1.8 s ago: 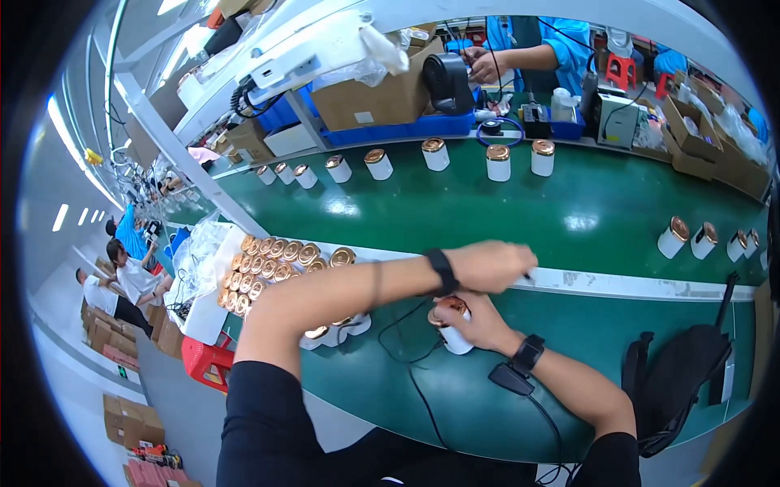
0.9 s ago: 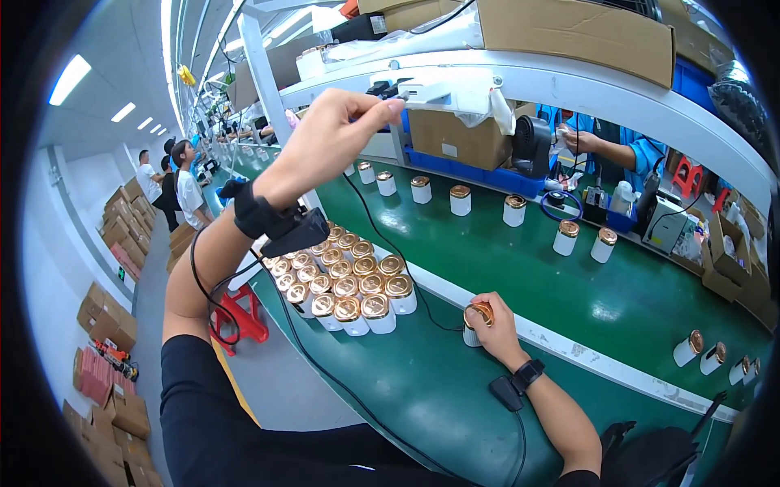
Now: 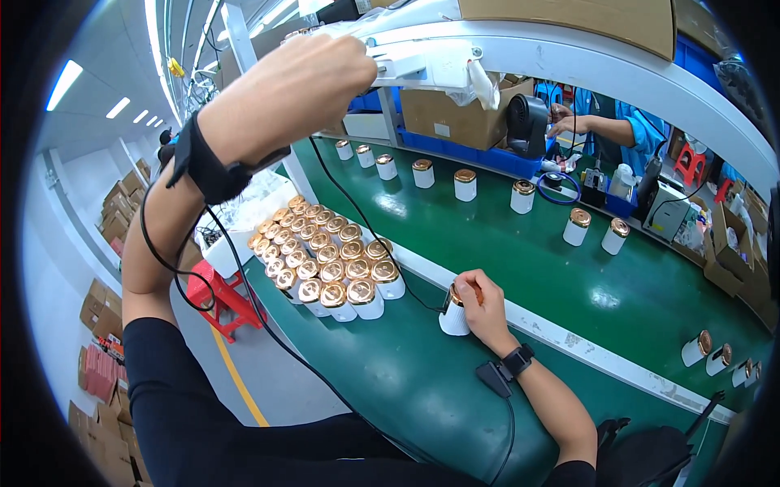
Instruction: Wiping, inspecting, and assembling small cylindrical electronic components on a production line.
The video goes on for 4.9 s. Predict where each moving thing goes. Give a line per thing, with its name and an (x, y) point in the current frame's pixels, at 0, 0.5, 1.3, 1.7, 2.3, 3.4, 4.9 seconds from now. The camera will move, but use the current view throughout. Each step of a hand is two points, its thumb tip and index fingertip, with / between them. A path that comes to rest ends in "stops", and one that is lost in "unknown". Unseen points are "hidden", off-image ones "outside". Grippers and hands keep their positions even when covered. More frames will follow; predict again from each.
black charging cable: (368, 228) (371, 234) (376, 227) (386, 220) (422, 236) (414, 218) (418, 255)
white cylindrical device with gold cap: (458, 309) (460, 311) (462, 308) (462, 310) (464, 312) (478, 297) (453, 283)
left hand: (342, 78)/(343, 75) (346, 74)/(356, 60) (363, 81)/(354, 76) (358, 68)/(353, 105) (377, 66)/(372, 101) (373, 60)/(373, 94) (448, 311)/(453, 302)
right hand: (462, 282)/(461, 284) (455, 289)/(456, 287) (458, 285)/(459, 286) (457, 287)/(458, 287) (458, 287)/(460, 288) (486, 266)/(479, 268) (494, 260)/(482, 265)

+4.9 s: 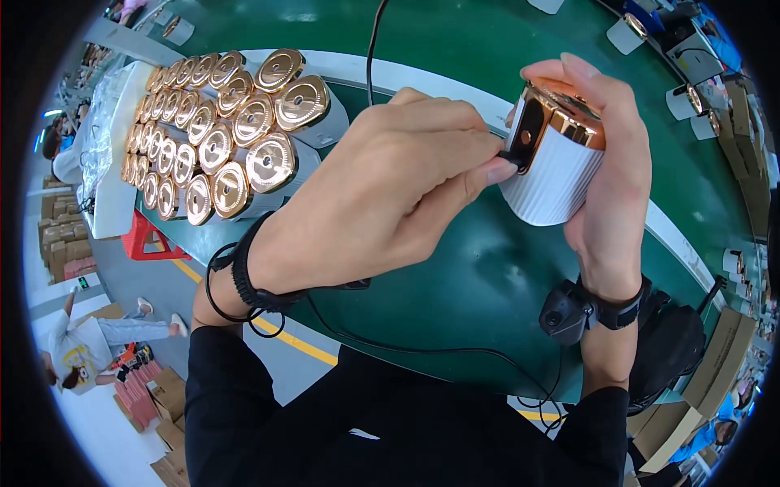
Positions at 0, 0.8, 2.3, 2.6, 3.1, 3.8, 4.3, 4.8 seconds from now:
black charging cable: (370, 61) (363, 34) outside outside (389, 10) outside (232, 29) (210, 95)
white cylindrical device with gold cap: (551, 156) (543, 140) hidden (744, 254) stops
white cylindrical device with gold cap: (706, 124) (706, 124) (730, 127) (599, 103) (577, 133) (610, 145) (726, 204) (731, 239)
white cylindrical device with gold cap: (684, 101) (684, 101) (684, 101) (684, 101) (684, 101) (684, 101) (684, 101) (729, 164)
left hand: (479, 182)/(486, 160) (491, 135)/(493, 144) (459, 72)/(480, 105) (527, 150)/(529, 177) (520, 152)/(515, 194) (508, 124)/(526, 167) (413, 79)/(412, 132) (422, 106)/(435, 142)
right hand: (597, 78)/(542, 74) (565, 86)/(538, 68) (739, 128)/(734, 113) (620, 78)/(571, 31) (564, 114)/(586, 54) (511, 137)/(614, 71) (726, 185)/(731, 194) (724, 156)/(723, 161)

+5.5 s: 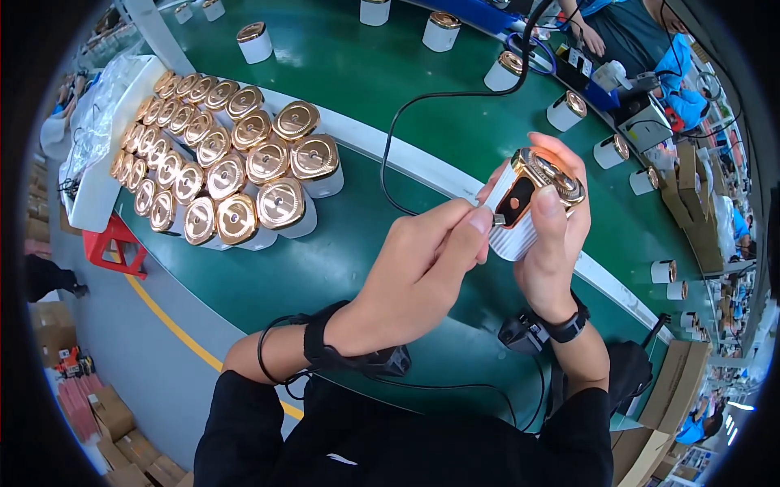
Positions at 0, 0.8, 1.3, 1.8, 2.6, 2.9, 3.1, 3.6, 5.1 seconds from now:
black charging cable: (417, 99) (371, 89) (286, 131) (390, 109) (409, 105) (410, 107) (406, 109) (347, 72) (418, 114)
white cylindrical device with gold cap: (529, 205) (603, 183) (645, 232) (666, 263) stops
white cylindrical device with gold cap: (643, 180) (643, 180) (643, 180) (597, 173) (501, 211) (493, 209) (485, 210) (654, 246) (673, 289)
white cylindrical device with gold cap: (611, 151) (611, 151) (611, 151) (611, 151) (611, 151) (611, 151) (611, 151) (611, 151) (514, 228)
left hand: (483, 220)/(473, 261) (426, 178)/(414, 219) (408, 173)/(404, 210) (456, 190)/(450, 236) (462, 205)/(460, 252) (460, 197)/(460, 246) (456, 198)/(453, 246) (439, 178)/(416, 221) (482, 228)/(469, 271)
right hand: (545, 181)/(536, 136) (584, 173)/(605, 161) (655, 190)/(671, 191) (620, 153)/(615, 138) (486, 185)/(508, 156) (480, 174)/(498, 152) (474, 173)/(491, 155) (651, 229)/(662, 241) (504, 215)/(543, 160)

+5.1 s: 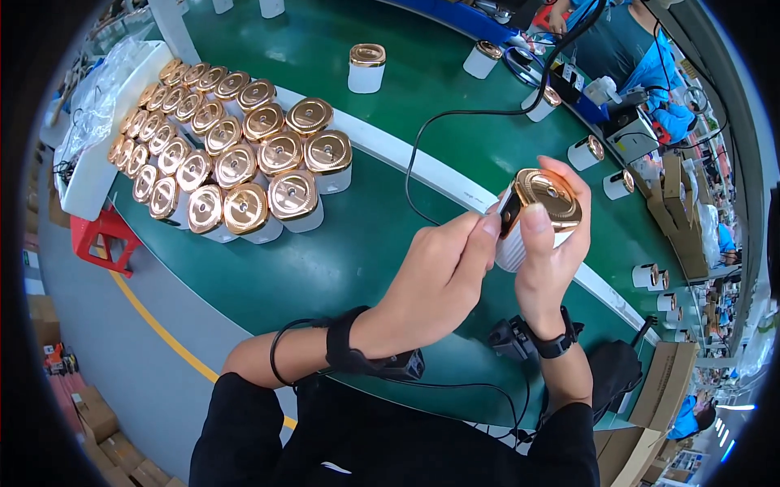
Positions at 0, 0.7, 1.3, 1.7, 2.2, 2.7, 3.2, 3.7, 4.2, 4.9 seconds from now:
black charging cable: (439, 116) (396, 85) (464, 212) (411, 87) (405, 102) (403, 100) (444, 212) (418, 102) (422, 92) (442, 103)
white cylindrical device with gold cap: (533, 217) (648, 251) (664, 270) stops
white cylindrical device with gold cap: (618, 184) (618, 184) (644, 203) (538, 130) (461, 196) (554, 178) (659, 279) stops
white cylindrical device with gold cap: (586, 152) (586, 152) (586, 152) (586, 152) (586, 152) (586, 152) (586, 152) (608, 187) (516, 190) (512, 200)
left hand: (496, 222)/(481, 264) (456, 192)/(440, 232) (461, 207)/(454, 243) (471, 171)/(476, 221) (467, 195)/(471, 242) (443, 182)/(433, 226) (441, 196)/(428, 234) (465, 191)/(468, 233) (468, 197)/(462, 233) (463, 195)/(451, 235)
right hand: (518, 209)/(547, 163) (633, 236)/(647, 241) (648, 209)/(643, 198) (550, 130)/(529, 100) (516, 170)/(525, 123) (544, 162)/(562, 146) (622, 209)/(648, 207) (614, 176)/(611, 161) (503, 167)/(503, 130) (479, 176)/(491, 149)

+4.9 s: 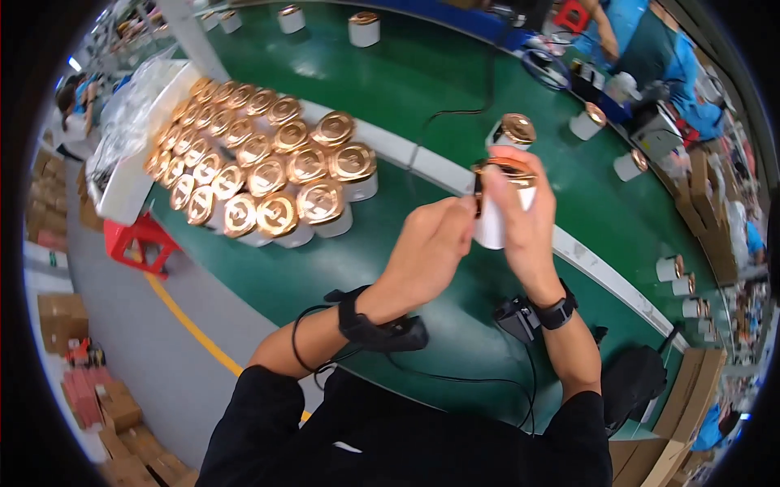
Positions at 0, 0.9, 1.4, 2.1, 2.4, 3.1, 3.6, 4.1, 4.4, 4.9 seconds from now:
black charging cable: (439, 114) (362, 106) (456, 125) (435, 129) (419, 120) (390, 127) (430, 126) (423, 127) (395, 112) (412, 126)
white cylindrical device with gold cap: (501, 201) (663, 255) stops
white cylindrical device with gold cap: (630, 164) (640, 174) (551, 192) (505, 215) (582, 198) (651, 241) stops
white cylindrical device with gold cap: (587, 121) (587, 121) (587, 121) (587, 121) (587, 121) (622, 154) (517, 205) (499, 208) (626, 156) (632, 217)
white cylindrical device with gold cap: (512, 133) (512, 133) (512, 133) (512, 133) (512, 133) (512, 133) (512, 133) (512, 133) (512, 133) (596, 202)
left hand: (465, 199)/(457, 238) (440, 194)/(421, 227) (485, 217)/(480, 257) (474, 213)/(468, 258) (451, 198)/(436, 239) (452, 197)/(446, 232) (476, 214)/(481, 254) (468, 208)/(473, 250) (420, 193)/(414, 234) (454, 204)/(442, 243)
right hand: (478, 180)/(492, 153) (632, 164)/(645, 168) (572, 184)/(559, 136) (495, 211)/(521, 152) (584, 191)/(600, 168) (620, 141)/(623, 143) (508, 210)/(510, 149) (494, 205)/(509, 150) (614, 150)/(636, 139) (605, 205)/(621, 170)

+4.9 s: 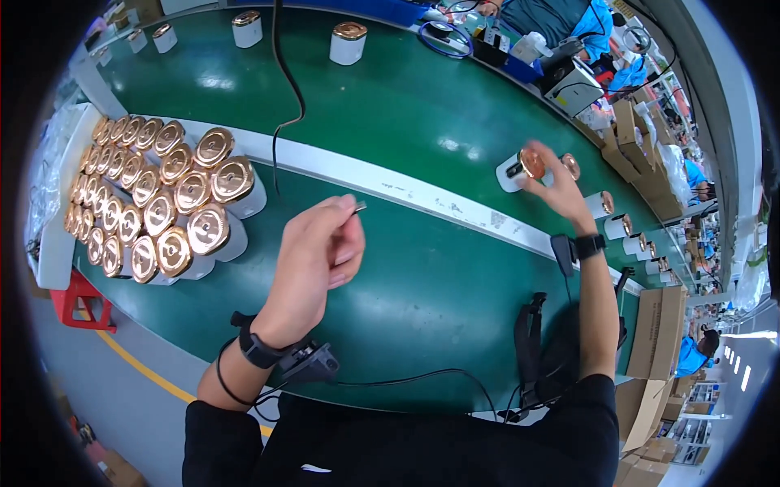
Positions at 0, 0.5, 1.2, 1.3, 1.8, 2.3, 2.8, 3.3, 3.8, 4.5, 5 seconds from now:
black charging cable: (288, 123) (308, 121) (305, 120) (304, 119) (271, 116) (248, 111) (276, 118) (279, 120) (284, 110) (266, 114) (270, 106)
white cylindrical device with gold cap: (519, 169) (389, 197) (369, 211) (373, 208) (514, 158) (523, 194) stops
white cylindrical device with gold cap: (347, 43) (347, 43) (347, 43) (347, 43) (347, 43) (363, 103) (335, 178) (323, 187) (430, 133) (446, 115) (446, 115)
white cylindrical device with gold cap: (246, 28) (246, 28) (246, 28) (246, 28) (246, 28) (246, 28) (246, 28) (246, 28) (246, 28) (325, 39) (329, 163)
left hand: (344, 199)/(338, 244) (366, 207)/(367, 256) (359, 209)/(378, 249) (358, 205)/(377, 247) (330, 184)/(346, 232) (298, 174)/(324, 211) (327, 205)/(339, 249) (325, 195)/(336, 250) (326, 188)/(326, 241) (290, 163)/(300, 204) (318, 178)/(331, 230)
right hand: (530, 171)/(545, 132) (395, 193)/(405, 129) (377, 197)/(402, 145) (379, 194)/(403, 144) (512, 138)/(533, 133) (376, 74)/(360, 69) (383, 179)/(352, 111) (373, 169)/(358, 126) (448, 124)/(448, 108) (342, 26)/(349, 26) (374, 119)/(345, 105)

